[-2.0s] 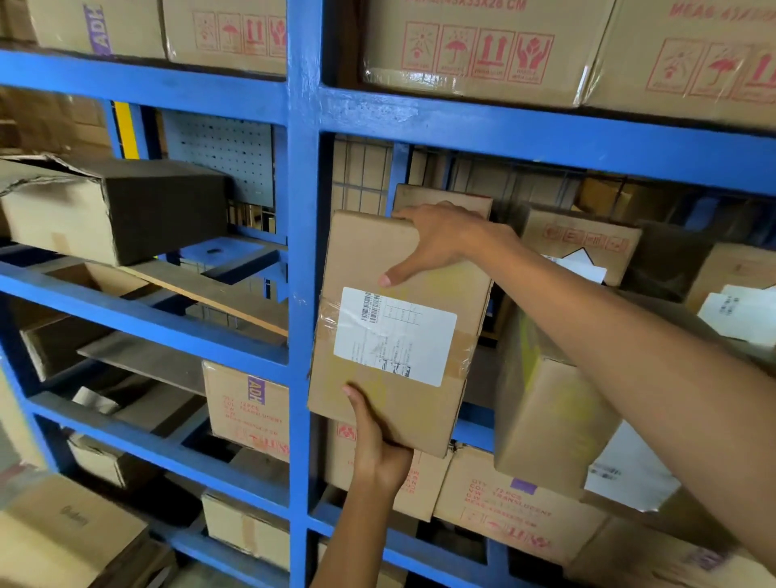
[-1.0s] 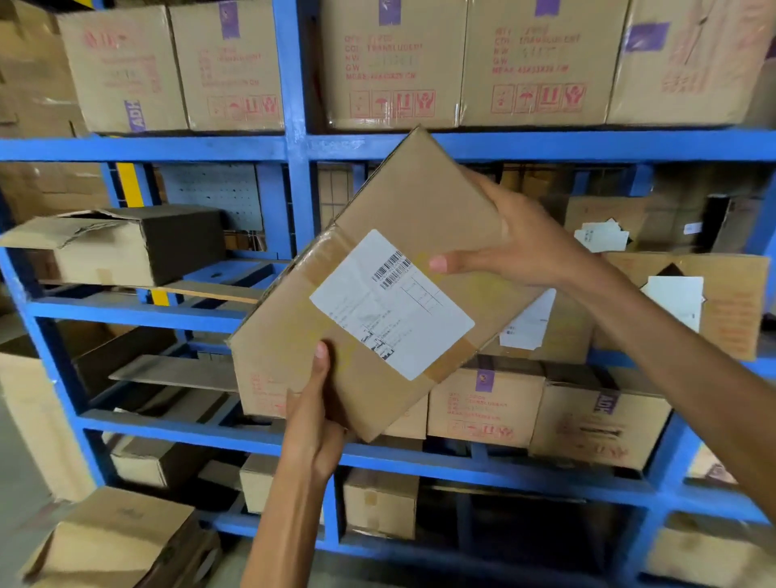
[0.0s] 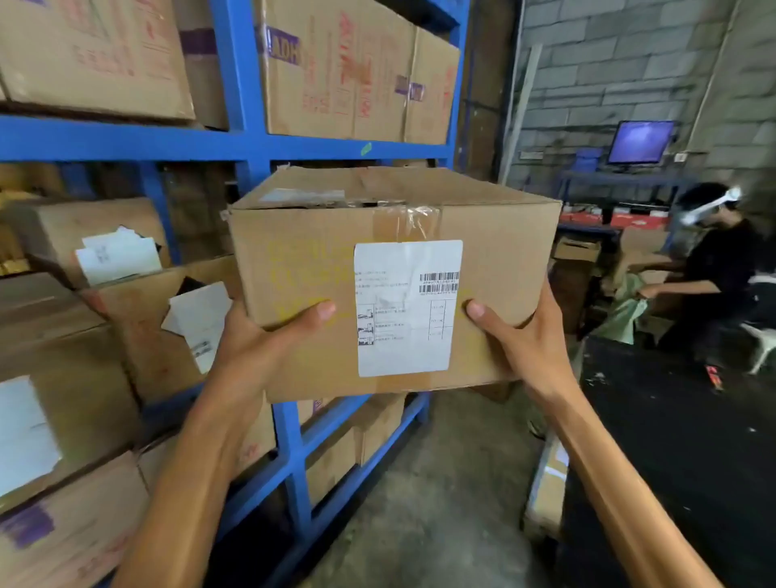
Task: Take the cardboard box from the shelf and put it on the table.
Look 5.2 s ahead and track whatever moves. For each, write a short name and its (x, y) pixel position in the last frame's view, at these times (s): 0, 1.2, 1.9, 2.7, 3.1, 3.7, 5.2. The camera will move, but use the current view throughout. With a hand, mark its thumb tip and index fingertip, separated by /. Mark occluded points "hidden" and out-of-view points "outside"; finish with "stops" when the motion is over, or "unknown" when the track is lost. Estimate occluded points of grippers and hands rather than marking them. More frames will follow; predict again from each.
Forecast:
taped cardboard box with white shipping label: (398, 285) outside hidden hidden hidden hidden hidden
left hand: (334, 306)/(302, 277) outside unknown

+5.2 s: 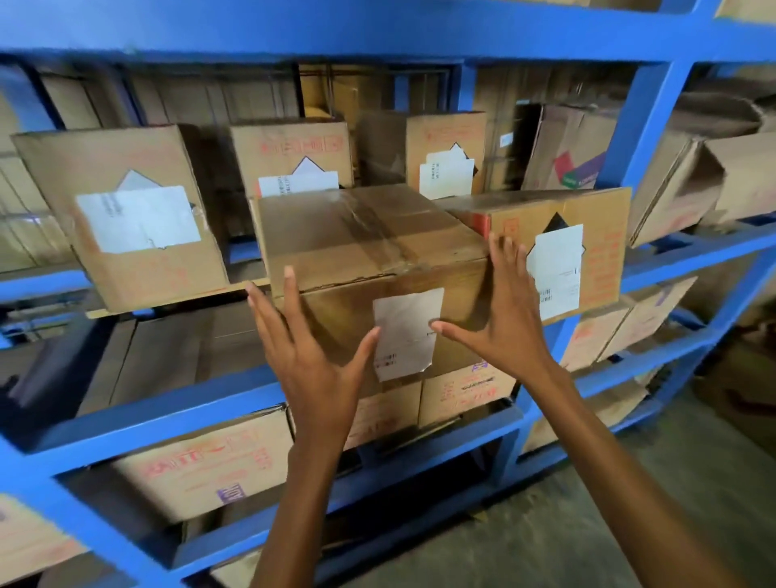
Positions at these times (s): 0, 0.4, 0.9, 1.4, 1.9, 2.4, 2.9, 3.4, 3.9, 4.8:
taped cardboard box with torn white label: (382, 285) (365, 302) (364, 304) (359, 347) (486, 509) hidden hidden hidden hidden hidden
left hand: (378, 325)/(288, 273) (328, 336)/(247, 271) (316, 346)/(268, 313) (275, 455)/(186, 366) outside/(179, 565) unknown
right hand: (432, 319)/(501, 234) (407, 330)/(490, 260) (417, 363)/(436, 328) (453, 430)/(470, 375) outside/(665, 548) unknown

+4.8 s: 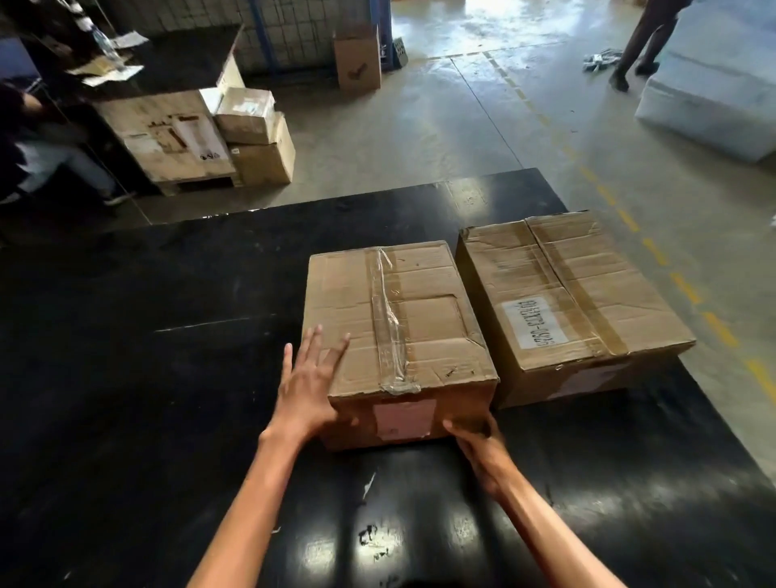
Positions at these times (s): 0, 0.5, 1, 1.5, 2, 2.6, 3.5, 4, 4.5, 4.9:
taped cardboard box with torn white label: (398, 346) (399, 337) (334, 327) (230, 367) (243, 358) (189, 388) (364, 351) (387, 344) (414, 349) (421, 356)
left hand: (354, 415)/(345, 326) (394, 424)/(360, 336) (314, 429)/(272, 358) (241, 451)/(212, 419) (266, 434)/(188, 360) (168, 490)/(110, 420) (356, 437)/(302, 378) (370, 426)/(339, 362) (391, 420)/(358, 356) (327, 540)/(289, 483)
right hand: (442, 437)/(463, 410) (441, 426)/(466, 394) (359, 393)/(381, 321) (294, 420)/(331, 333) (316, 445)/(326, 408) (297, 441)/(320, 369) (420, 409)/(437, 344) (437, 403)/(461, 345) (466, 400)/(481, 345) (383, 479)/(385, 421)

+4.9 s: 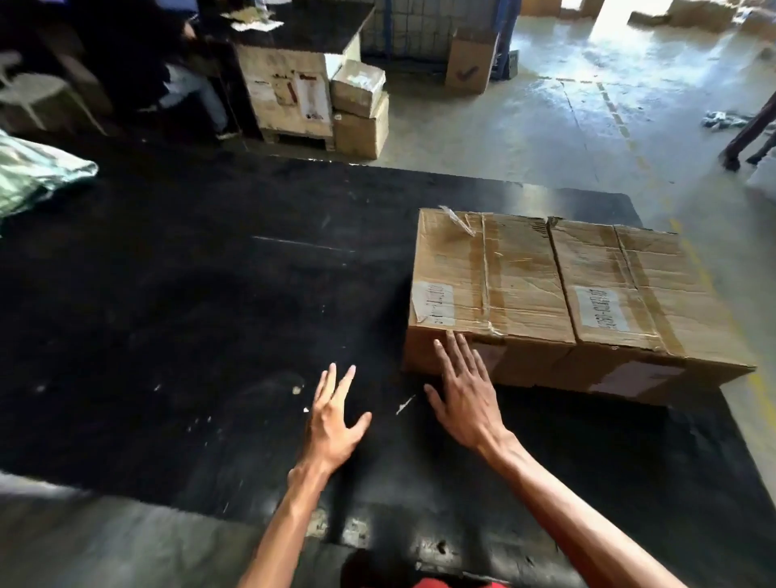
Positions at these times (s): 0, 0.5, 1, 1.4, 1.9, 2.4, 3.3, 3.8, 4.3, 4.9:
red-printed Gladway cardboard box with diamond label: hidden hidden hidden hidden hidden hidden hidden (88, 329) (242, 249) (289, 277)
left hand: (369, 416)/(349, 365) outside unknown
right hand: (428, 384)/(440, 342) outside/(105, 549) unknown

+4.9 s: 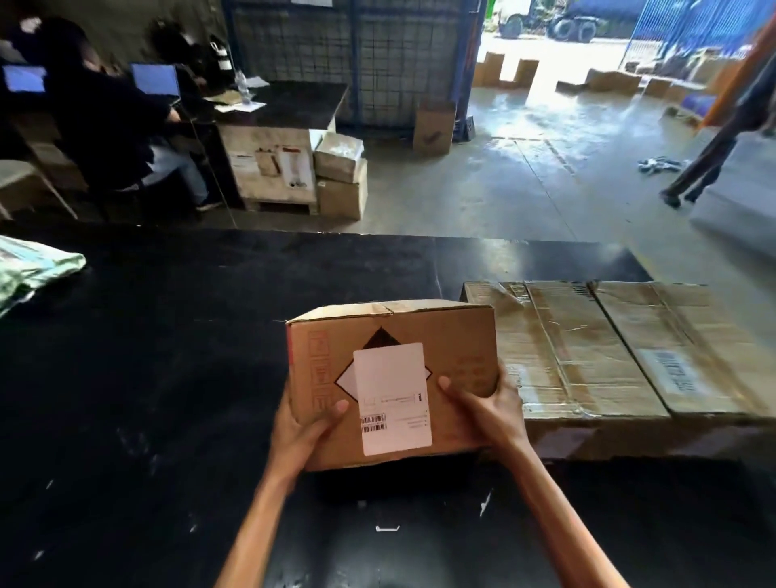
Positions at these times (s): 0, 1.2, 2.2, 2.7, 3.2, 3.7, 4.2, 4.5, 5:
red-printed Gladway cardboard box with diamond label: (392, 382) (376, 357) (376, 350) (352, 336) (333, 344) (380, 362) (402, 362) (406, 366) (426, 373)
left hand: (350, 408)/(319, 371) (386, 336)/(355, 294) (367, 407)/(309, 327) (346, 400)/(326, 318) (284, 423)/(251, 363) (336, 439)/(305, 370) (358, 431)/(335, 367) (365, 432)/(341, 374) (309, 527)/(260, 480)
right hand: (439, 384)/(470, 357) (406, 379)/(407, 374) (386, 439)/(419, 393) (369, 454)/(413, 403) (370, 422)/(401, 365) (418, 438)/(443, 377) (454, 429)/(465, 370) (453, 433)/(467, 377) (350, 480)/(348, 414)

